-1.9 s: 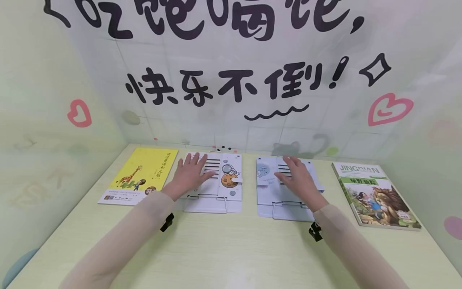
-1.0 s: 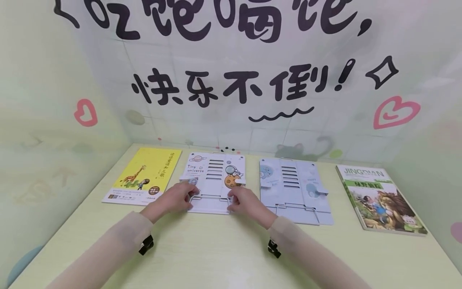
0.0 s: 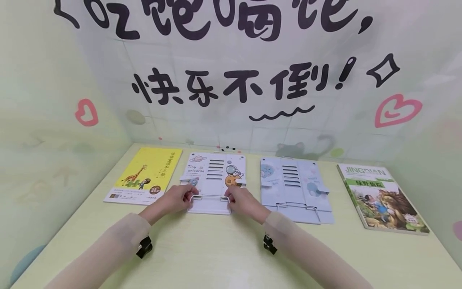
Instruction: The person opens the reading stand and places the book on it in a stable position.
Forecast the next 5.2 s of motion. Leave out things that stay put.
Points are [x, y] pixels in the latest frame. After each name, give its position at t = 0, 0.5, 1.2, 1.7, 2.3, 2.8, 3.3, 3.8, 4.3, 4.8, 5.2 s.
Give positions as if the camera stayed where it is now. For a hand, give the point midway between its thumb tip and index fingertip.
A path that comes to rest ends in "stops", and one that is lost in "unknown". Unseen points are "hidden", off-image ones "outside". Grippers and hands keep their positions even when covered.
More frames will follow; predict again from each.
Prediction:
white astronaut reading stand: [214, 183] [215, 183] [214, 183] [213, 183] [213, 182] [214, 180] [213, 177] stops
left hand: [186, 201] [184, 203] [187, 199] [178, 168] [180, 170] [180, 168] [178, 164] [176, 162] [175, 163] [173, 161] [178, 128]
right hand: [220, 201] [220, 202] [227, 193] [242, 174] stops

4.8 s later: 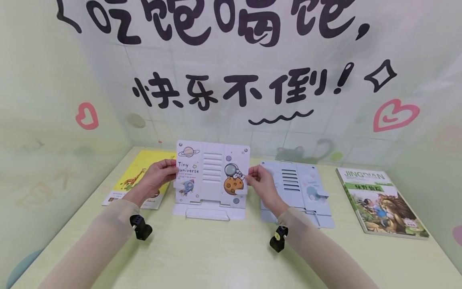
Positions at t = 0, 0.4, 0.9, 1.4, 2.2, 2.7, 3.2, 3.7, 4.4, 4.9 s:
white astronaut reading stand: [212, 177] [212, 178] [213, 180] [213, 180] [212, 183] [206, 189] [202, 195] [196, 198] [195, 204] [197, 204]
left hand: [173, 164] [178, 132] [211, 144] [213, 146] [211, 151] [204, 158] [197, 167] [191, 169] [190, 172] [196, 170]
right hand: [240, 175] [240, 176] [242, 178] [242, 179] [249, 170] [244, 169] [243, 170] [242, 174] [244, 180] [246, 179]

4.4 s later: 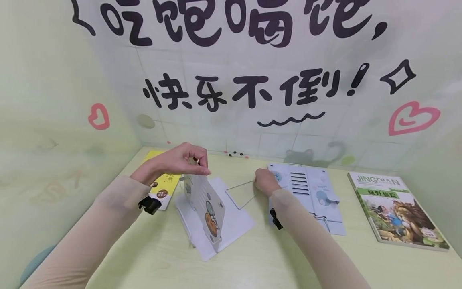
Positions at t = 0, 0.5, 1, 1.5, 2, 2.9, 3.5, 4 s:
white astronaut reading stand: [203, 206] [205, 205] [209, 202] [210, 203] [209, 202] [213, 201] [218, 201] [221, 201]
left hand: [199, 173] [204, 171] [206, 164] [208, 164] [206, 163] [218, 164] [230, 167] [237, 168]
right hand: [252, 182] [254, 181] [261, 184] [261, 190] [242, 208] [234, 213] stops

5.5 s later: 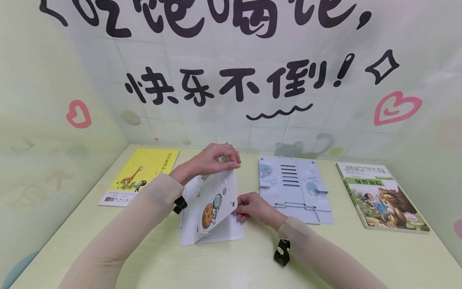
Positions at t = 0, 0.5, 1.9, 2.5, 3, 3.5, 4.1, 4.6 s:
white astronaut reading stand: [213, 199] [213, 199] [217, 187] [212, 177] [210, 172] stops
left hand: [231, 167] [230, 167] [201, 156] [182, 156] [175, 160] [170, 163] stops
right hand: [227, 212] [228, 208] [220, 215] [237, 187] [238, 173] [237, 166] stops

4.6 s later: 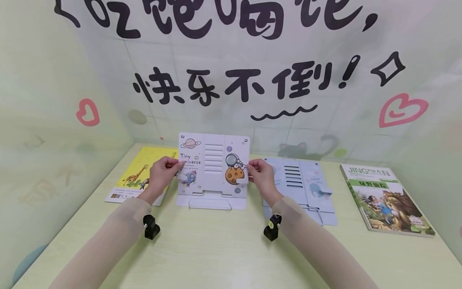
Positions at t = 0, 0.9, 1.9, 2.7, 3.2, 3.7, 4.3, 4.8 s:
yellow giraffe book: [144, 173] [144, 173] [144, 173] [146, 176] [145, 173] [140, 171] [136, 160] [164, 151]
left hand: [175, 162] [171, 160] [115, 174] [116, 178] [107, 179] [100, 179] [104, 169] [126, 154]
right hand: [241, 165] [243, 158] [157, 200] [155, 200] [157, 200] [154, 200] [157, 185] [182, 169]

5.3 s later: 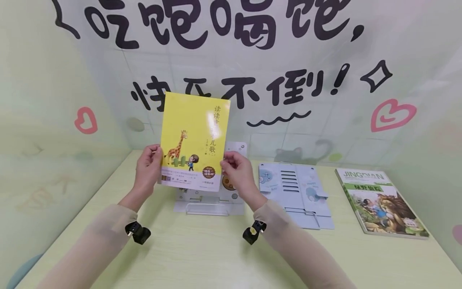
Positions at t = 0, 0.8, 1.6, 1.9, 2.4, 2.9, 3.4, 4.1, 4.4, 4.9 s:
yellow giraffe book: [193, 143] [209, 147] [206, 144] [207, 153] [209, 165] [209, 171] stops
left hand: [156, 148] [175, 156] [172, 155] [174, 161] [176, 171] [175, 176] [176, 177] [177, 176] [176, 165] [228, 178]
right hand: [214, 159] [230, 161] [228, 158] [229, 164] [229, 174] [229, 179] [229, 181] [230, 180] [237, 175] [269, 177]

